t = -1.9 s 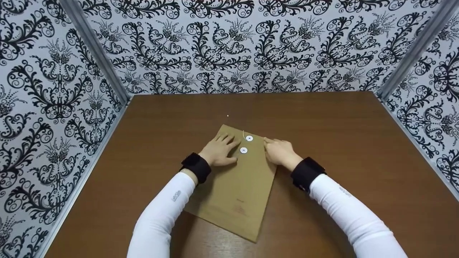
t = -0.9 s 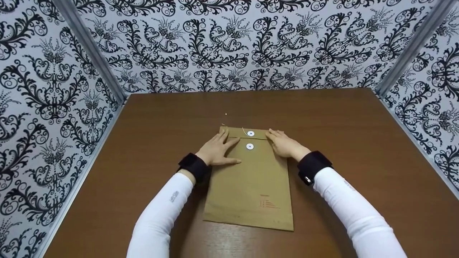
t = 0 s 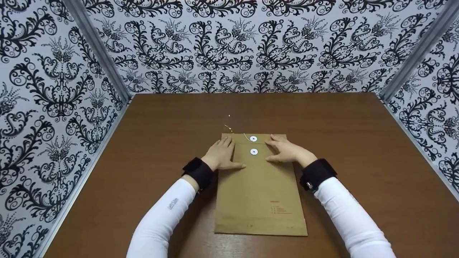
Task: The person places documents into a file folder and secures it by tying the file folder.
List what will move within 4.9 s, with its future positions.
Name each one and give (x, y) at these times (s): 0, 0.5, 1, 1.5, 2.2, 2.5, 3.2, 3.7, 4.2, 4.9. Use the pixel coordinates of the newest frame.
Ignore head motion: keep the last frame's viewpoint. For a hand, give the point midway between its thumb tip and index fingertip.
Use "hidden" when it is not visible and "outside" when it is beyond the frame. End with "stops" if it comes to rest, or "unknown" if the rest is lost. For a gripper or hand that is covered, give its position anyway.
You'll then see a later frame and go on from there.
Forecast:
white envelope tie string: (245, 135) (245, 135) (248, 137) (250, 138) (249, 139) (249, 141) (249, 143) (247, 147) (242, 151) (243, 161)
left hand: (241, 155) (245, 143) (247, 141) (248, 141) (245, 144) (245, 149) (247, 154) (244, 152) (239, 154) (238, 168)

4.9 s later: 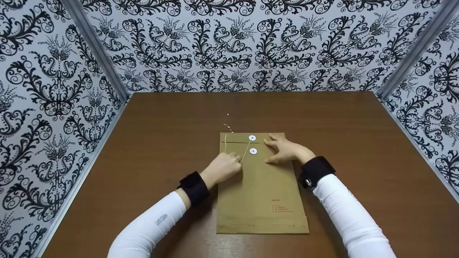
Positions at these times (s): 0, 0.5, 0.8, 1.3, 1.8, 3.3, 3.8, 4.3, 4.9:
white envelope tie string: (242, 159) (247, 161) (249, 162) (254, 163) (259, 168) (261, 181) stops
left hand: (237, 167) (244, 171) (248, 172) (252, 175) (260, 181) (242, 150) (247, 149) stops

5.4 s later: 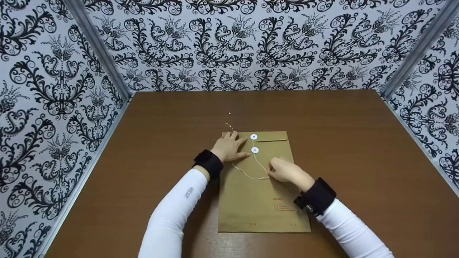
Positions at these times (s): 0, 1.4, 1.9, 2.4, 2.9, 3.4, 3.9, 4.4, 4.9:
white envelope tie string: (268, 176) (277, 149) (276, 143) (271, 141) (266, 139) stops
right hand: (271, 176) (282, 146) (280, 138) (274, 133) (267, 131) (262, 130) (256, 131) (257, 134) (263, 138)

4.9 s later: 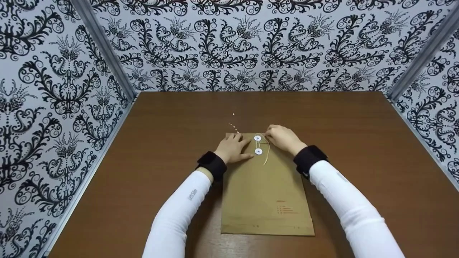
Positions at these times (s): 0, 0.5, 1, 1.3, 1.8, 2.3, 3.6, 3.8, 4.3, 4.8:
white envelope tie string: (267, 140) (267, 142) (267, 142) (267, 142) (266, 141) (264, 140) (250, 143) (249, 145) (248, 148) (249, 153)
left hand: (253, 149) (253, 149) (252, 144) (253, 141) (258, 136) (255, 133) (241, 142) (239, 144) (238, 150) (239, 156)

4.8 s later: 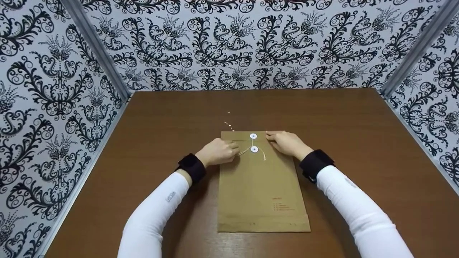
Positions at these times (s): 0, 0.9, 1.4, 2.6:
white envelope tie string: (245, 151) (250, 156) (253, 156) (255, 158)
left hand: (235, 155) (246, 164) (252, 167) (254, 174)

